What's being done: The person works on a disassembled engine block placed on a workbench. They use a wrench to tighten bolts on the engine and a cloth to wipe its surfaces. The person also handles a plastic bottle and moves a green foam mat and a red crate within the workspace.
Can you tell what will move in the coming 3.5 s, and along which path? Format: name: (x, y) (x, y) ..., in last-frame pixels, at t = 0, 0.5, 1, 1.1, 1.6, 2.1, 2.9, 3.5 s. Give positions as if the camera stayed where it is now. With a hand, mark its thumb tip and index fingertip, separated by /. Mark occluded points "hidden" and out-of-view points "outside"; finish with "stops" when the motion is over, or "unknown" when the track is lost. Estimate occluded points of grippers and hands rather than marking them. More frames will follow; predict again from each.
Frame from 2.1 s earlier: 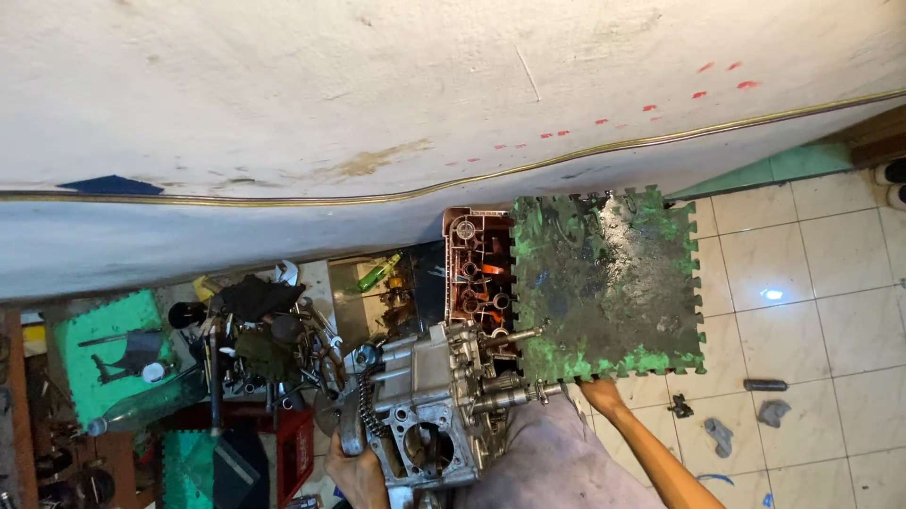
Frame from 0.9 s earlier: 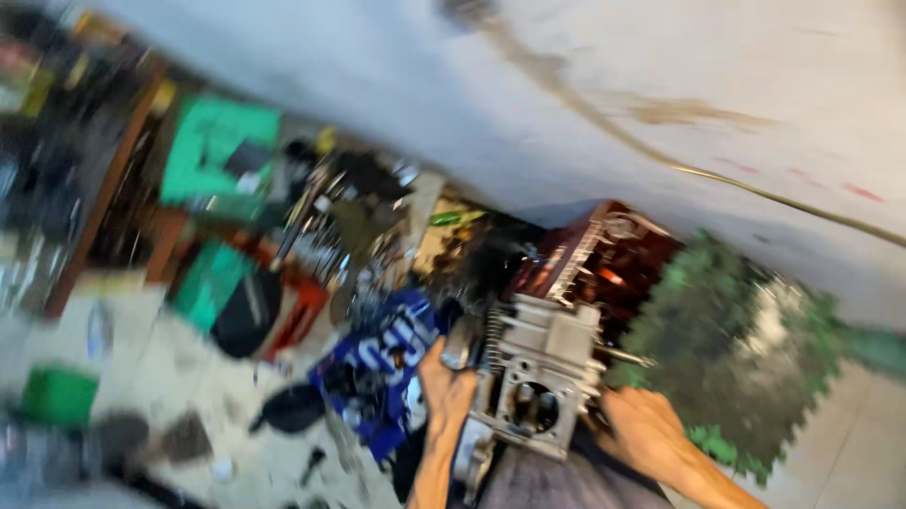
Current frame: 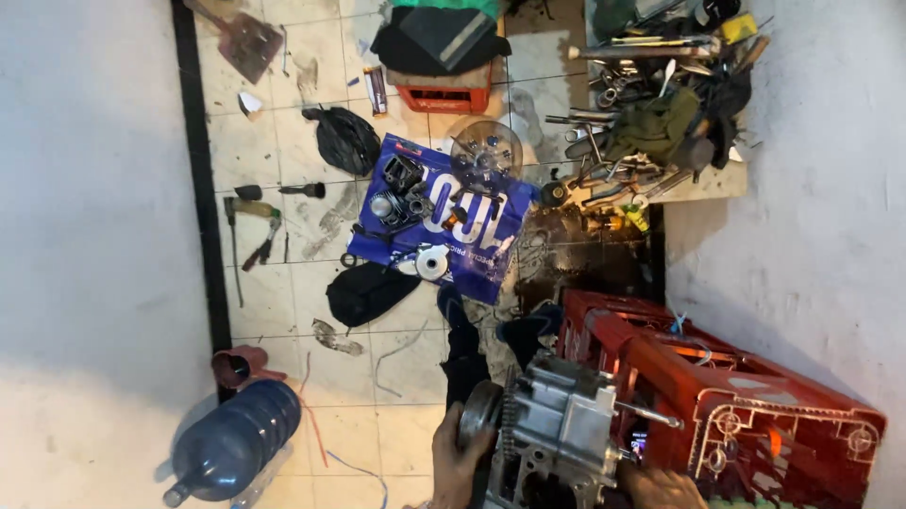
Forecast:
silver metal engine block: (552, 431) (432, 428) (392, 362) (395, 360) (333, 276) (346, 242) (360, 221) (358, 227)
left hand: (488, 435)/(472, 411) (403, 451)/(387, 435) (385, 386)/(356, 382) (387, 382)/(368, 376) (327, 287)/(314, 289) (331, 234)/(318, 242) (353, 195)/(336, 204) (338, 200)/(330, 206)
right hand: (637, 478)/(635, 461) (513, 458)/(516, 444) (443, 387)/(453, 369) (447, 380)/(454, 354) (387, 288)/(399, 280) (373, 262)/(382, 259) (381, 223)/(388, 229) (388, 230)/(389, 232)

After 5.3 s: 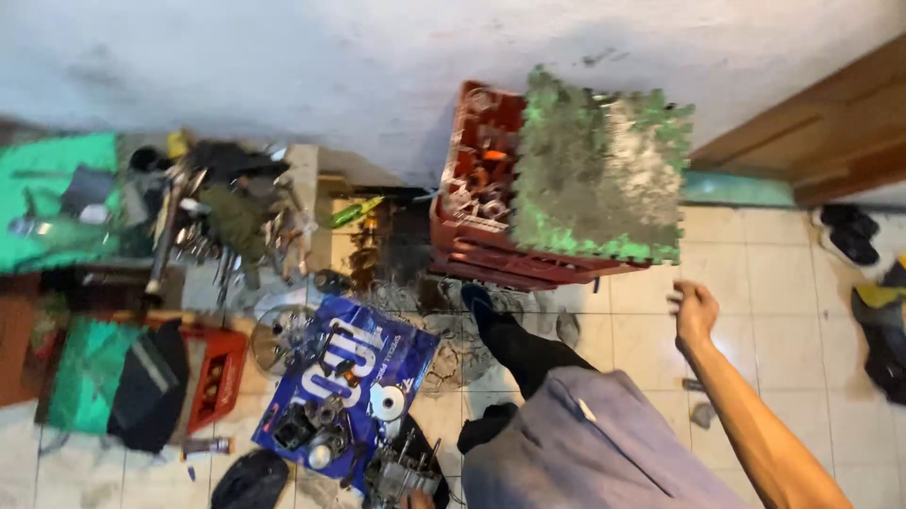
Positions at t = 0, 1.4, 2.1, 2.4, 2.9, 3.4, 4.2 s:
dirty green foam mat: (602, 173) (546, 257) (549, 244) (542, 251) (540, 252) (543, 252) (551, 252)
red plastic crate with worn whitish base: (495, 177) (495, 177) (495, 177) (495, 177) (472, 162) (468, 165) (465, 176)
left hand: (412, 470)/(412, 467) (470, 251)/(459, 262) (472, 244)/(463, 247) (463, 239)/(436, 219) (480, 216)/(415, 197) (484, 237)/(426, 192) (440, 230)/(407, 215)
right hand: (677, 290)/(670, 288) (623, 306)/(614, 304) (619, 288)/(621, 288) (620, 280)/(619, 279) (616, 257)/(618, 265) (618, 260)/(618, 262) (616, 248)/(626, 254)

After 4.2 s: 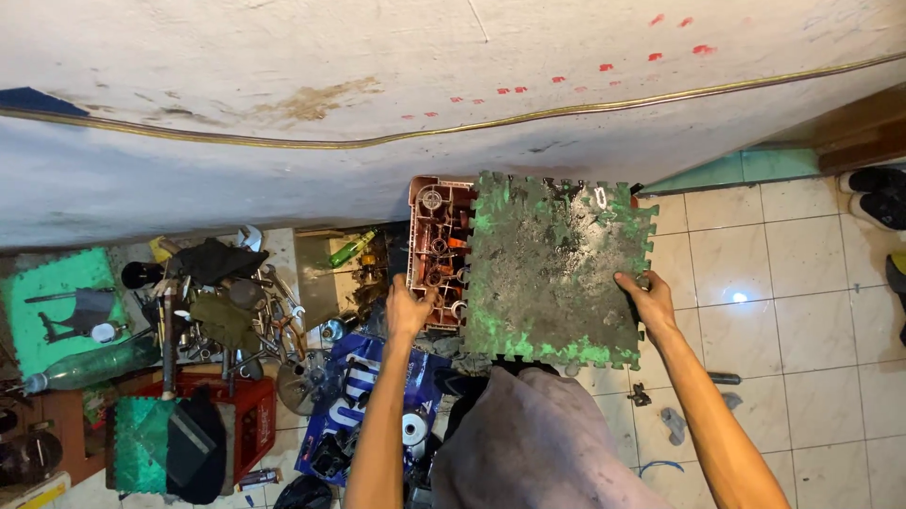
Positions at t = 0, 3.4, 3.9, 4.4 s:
dirty green foam mat: (558, 269) (481, 377) (491, 382) (483, 383)
red plastic crate with worn whitish base: (442, 254) (392, 365) (407, 359) (402, 355)
right hand: (620, 275)/(634, 272) (525, 372)/(536, 367) (535, 386)/(545, 377) (528, 391)/(546, 382)

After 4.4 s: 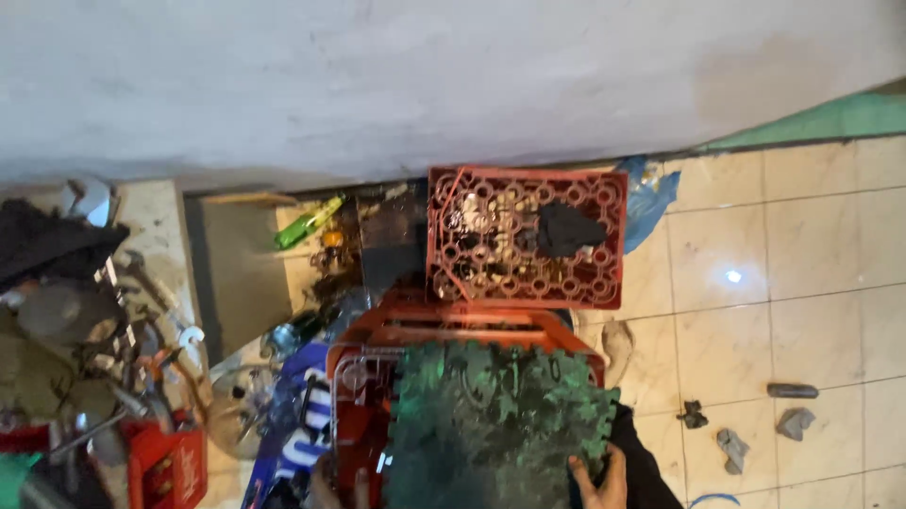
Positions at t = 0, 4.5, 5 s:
red plastic crate with worn whitish base: (371, 417) (451, 412) (451, 412)
red plastic bottle crate: (525, 238) (712, 251) (677, 332)
small black cloth: (568, 228) (744, 280) (762, 380)
right hand: (573, 454)/(600, 438) (737, 285)/(739, 257) unknown

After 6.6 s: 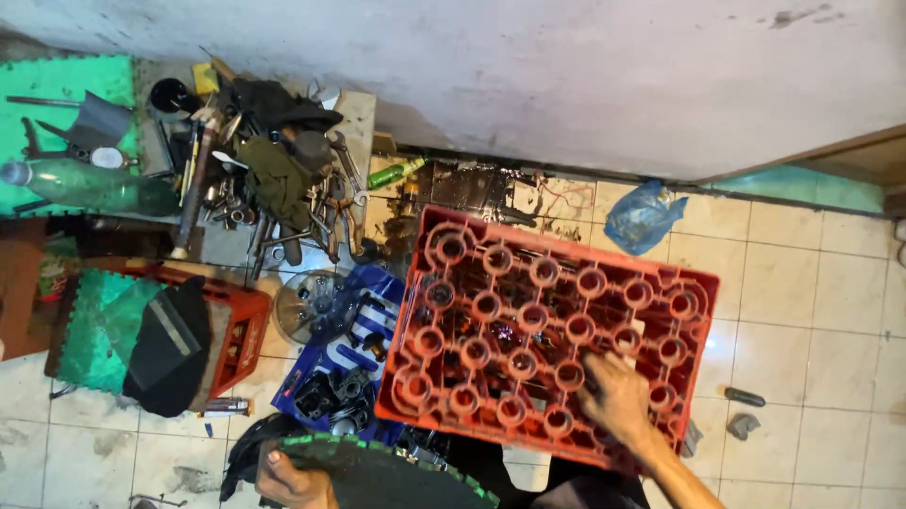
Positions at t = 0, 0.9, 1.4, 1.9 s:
dirty green foam mat: (379, 476) (371, 489) (383, 476) (393, 489)
red plastic bottle crate: (549, 339) (573, 309) (572, 318) (573, 296)
small black cloth: (590, 376) (617, 344) (615, 352) (619, 331)
left hand: (274, 450)/(271, 457) (255, 473)/(247, 479) (310, 439)/(303, 446) (325, 444)/(334, 432)
right hand: (583, 395)/(591, 362) (612, 361)/(614, 325) (608, 365)/(607, 328) (613, 333)/(615, 297)

